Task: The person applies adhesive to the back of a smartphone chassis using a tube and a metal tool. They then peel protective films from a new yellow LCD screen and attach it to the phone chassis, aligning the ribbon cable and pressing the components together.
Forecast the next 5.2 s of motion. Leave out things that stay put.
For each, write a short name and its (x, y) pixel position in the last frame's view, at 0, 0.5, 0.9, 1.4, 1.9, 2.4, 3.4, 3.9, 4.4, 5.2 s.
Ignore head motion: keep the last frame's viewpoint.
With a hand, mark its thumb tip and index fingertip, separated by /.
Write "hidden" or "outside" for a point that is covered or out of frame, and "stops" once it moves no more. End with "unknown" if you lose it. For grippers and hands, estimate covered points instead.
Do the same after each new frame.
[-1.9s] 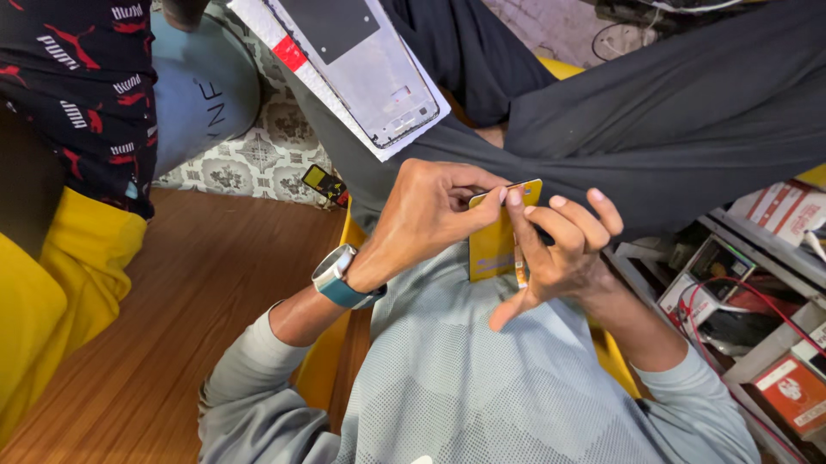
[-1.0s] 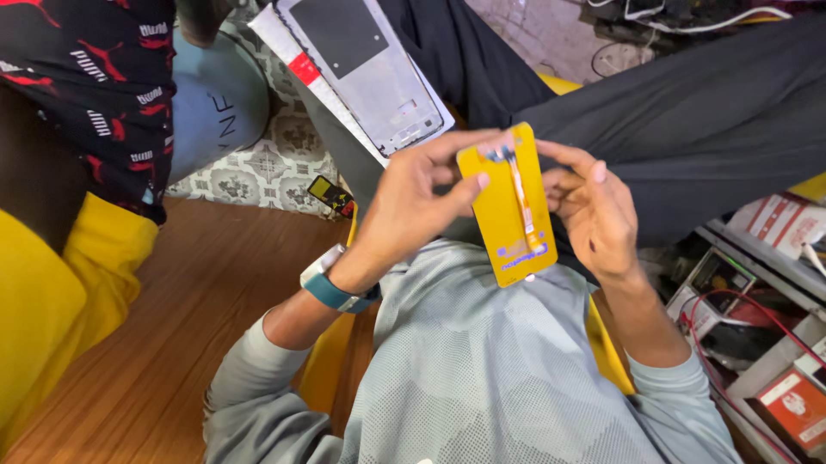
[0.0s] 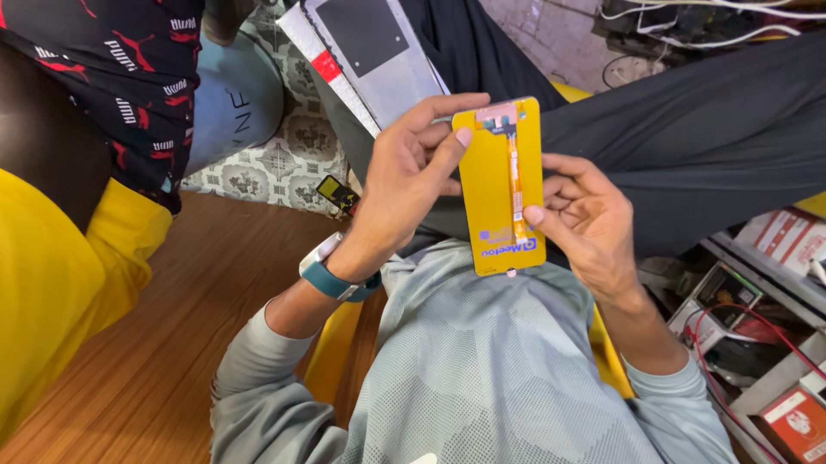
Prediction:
yellow-backed LCD screen: (499, 187) (504, 212) (494, 228) (503, 227) (487, 232) (527, 99) (501, 97) (538, 123) (562, 233) (527, 254)
left hand: (467, 133)/(484, 98) (483, 158)/(507, 123) (493, 166)/(516, 134) (503, 172)/(523, 136) (524, 181)/(541, 149) (549, 150)/(524, 60) (511, 95)/(499, 55) (536, 129)/(541, 98) (298, 85)/(267, 55) (331, 100)/(317, 66)
right hand: (532, 213)/(538, 161) (520, 195)/(523, 171) (518, 208)/(531, 160) (519, 192)/(533, 179) (552, 200)/(549, 142) (538, 179)/(572, 151) (528, 172)/(543, 138) (554, 167)/(559, 116) (590, 242)/(592, 205) (456, 60)/(448, 27)

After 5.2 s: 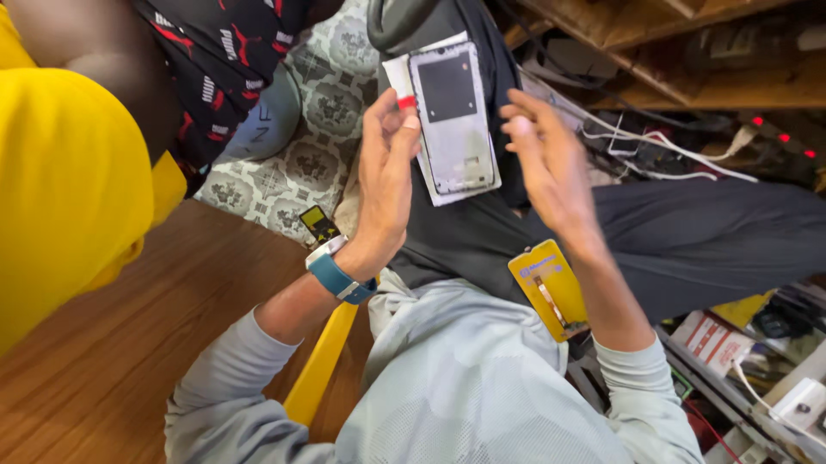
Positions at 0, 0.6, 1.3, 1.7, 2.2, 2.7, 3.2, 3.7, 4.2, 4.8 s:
smartphone chassis: (453, 119) (489, 153) (516, 226) (515, 202) (506, 185) (474, 158) (478, 151) (499, 141) (504, 138) (499, 107)
left hand: (409, 122)/(400, 93) (488, 160)/(457, 115) (477, 265)/(555, 165) (497, 262)/(534, 139) (499, 251)/(513, 131) (465, 213)/(480, 81) (450, 189)/(485, 74) (512, 171)/(468, 67) (433, 114)/(477, 81) (389, 102)/(451, 68)
right hand: (518, 124)/(516, 99) (575, 143)/(532, 134) (546, 254)/(566, 227) (514, 250)/(534, 217) (519, 229)/(537, 222) (591, 256)/(592, 249) (547, 268)/(566, 278) (569, 246)/(540, 209) (622, 214)/(542, 195) (557, 300)/(573, 262)

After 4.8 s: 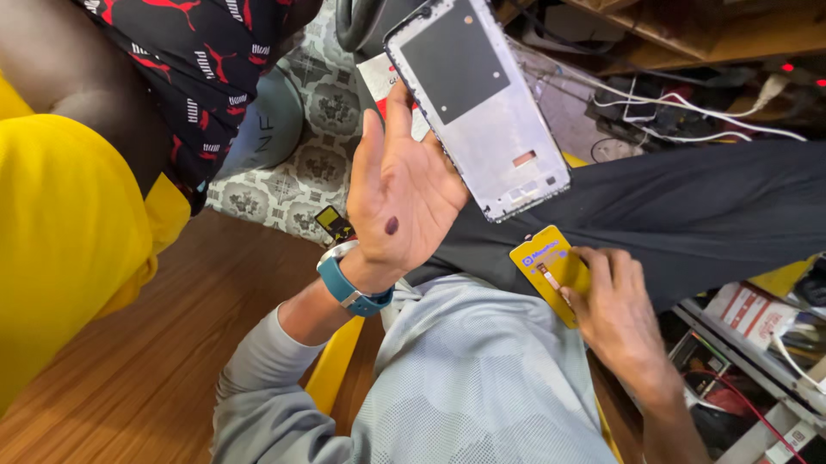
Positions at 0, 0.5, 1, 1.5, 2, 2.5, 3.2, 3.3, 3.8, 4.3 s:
yellow-backed LCD screen: (555, 275) (566, 291) (769, 247) (710, 245) (737, 294) (691, 252) (560, 197) (536, 197) (493, 190) (482, 194)
smartphone chassis: (478, 106) (479, 103) (503, 111) (522, 125) (525, 129) (527, 137) (549, 152) (551, 155) (565, 157) (563, 161)
left hand: (364, 113)/(427, 68) (346, 125)/(436, 71) (408, 160)/(457, 91) (423, 176)/(481, 99) (425, 174)/(484, 97) (430, 179)/(488, 100) (502, 186)/(522, 136) (511, 191)/(528, 139) (532, 213)/(551, 158) (536, 215)/(554, 160)
right hand: (568, 290)/(581, 250) (578, 298)/(574, 289) (752, 318)/(798, 219) (643, 292)/(816, 217) (673, 316)/outside (623, 294)/(793, 231) (562, 237)/(689, 160) (556, 235)/(674, 156) (540, 230)/(616, 156) (541, 230)/(608, 154)

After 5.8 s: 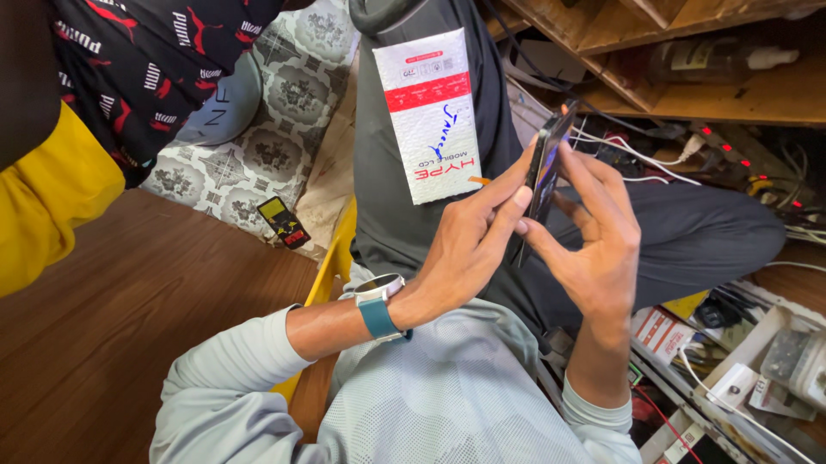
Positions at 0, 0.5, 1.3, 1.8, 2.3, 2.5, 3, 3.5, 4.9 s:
yellow-backed LCD screen: (547, 178) (528, 182) (530, 170) (529, 163) (525, 167) (522, 152) (512, 119) (524, 138) (562, 174)
left hand: (524, 195)/(532, 139) (512, 189)/(520, 134) (514, 187)/(521, 132) (483, 144)/(515, 122) (494, 150)/(515, 133) (493, 153)/(502, 109) (487, 141)/(486, 78) (500, 147)/(511, 94) (549, 166)/(559, 156)
right hand: (519, 224)/(564, 147) (510, 221)/(541, 145) (509, 220)/(542, 139) (532, 261)/(574, 198) (535, 233)/(543, 210) (628, 202)/(621, 176) (568, 202)/(573, 189) (569, 189)/(580, 176) (628, 149)/(616, 141)

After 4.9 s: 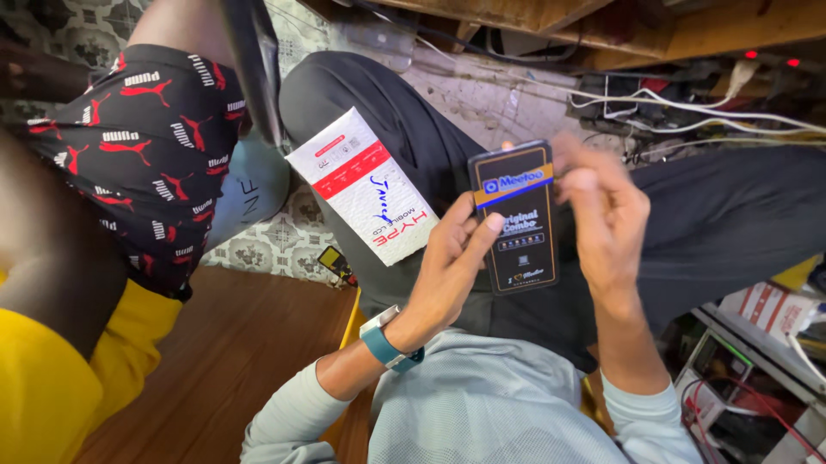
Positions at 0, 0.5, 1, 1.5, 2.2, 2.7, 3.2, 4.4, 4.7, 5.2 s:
yellow-backed LCD screen: (516, 219) (498, 211) hidden hidden hidden hidden hidden hidden hidden hidden
smartphone chassis: hidden hidden (438, 242) (443, 190) (406, 206) (540, 179) (547, 142) (543, 145) stops
white foam LCD sleeve with red stripe: (363, 186) (363, 186) (363, 186) (363, 186) (383, 217) (538, 180) (574, 135) stops
left hand: (497, 220)/(510, 199) (479, 216)/(488, 185) (359, 224)/(433, 167) (329, 237)/(305, 211) (383, 220)/(365, 197) (518, 199)/(505, 133) (520, 145)/(525, 112) (528, 154)/(520, 122) (526, 150)/(519, 126) (525, 150)/(519, 113)
right hand: (573, 174)/(560, 169) (534, 246)/(552, 229) (556, 280)/(563, 220) (476, 221)/(474, 178) (442, 220)/(438, 186) (597, 184)/(601, 167) (531, 167)/(553, 155) (535, 179)/(542, 164) stops

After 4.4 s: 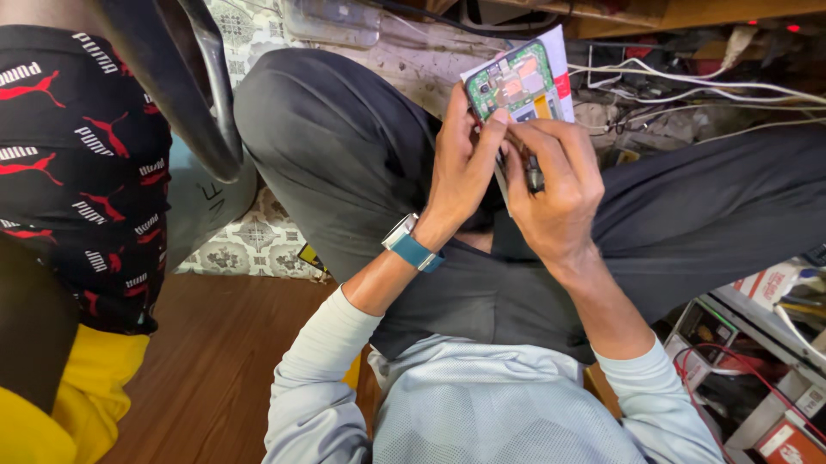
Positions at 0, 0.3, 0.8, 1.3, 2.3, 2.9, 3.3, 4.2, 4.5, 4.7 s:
smartphone chassis: (519, 106) (514, 106) (515, 104) (516, 105) (517, 109) (537, 142) (538, 143) (542, 143) (539, 142) (534, 144)
white foam LCD sleeve with red stripe: (552, 97) (548, 97) (550, 96) (550, 97) (549, 96) (538, 148) stops
left hand: (503, 117)/(493, 80) (501, 112)/(492, 85) (500, 112)/(491, 68) (501, 114)/(493, 80) (499, 110)/(489, 78) (520, 122)/(511, 85) (520, 138)/(510, 80) (524, 145)/(515, 81) (524, 147)/(518, 84) (511, 140)/(521, 84)
right hand: (511, 146)/(518, 128) (511, 147)/(516, 129) (513, 147)/(518, 130) (517, 147)/(519, 132) (510, 145)/(522, 125) (528, 114)/(569, 44) (529, 115)/(574, 41) (531, 121)/(576, 42) (529, 121)/(574, 50) (542, 112)/(578, 38)

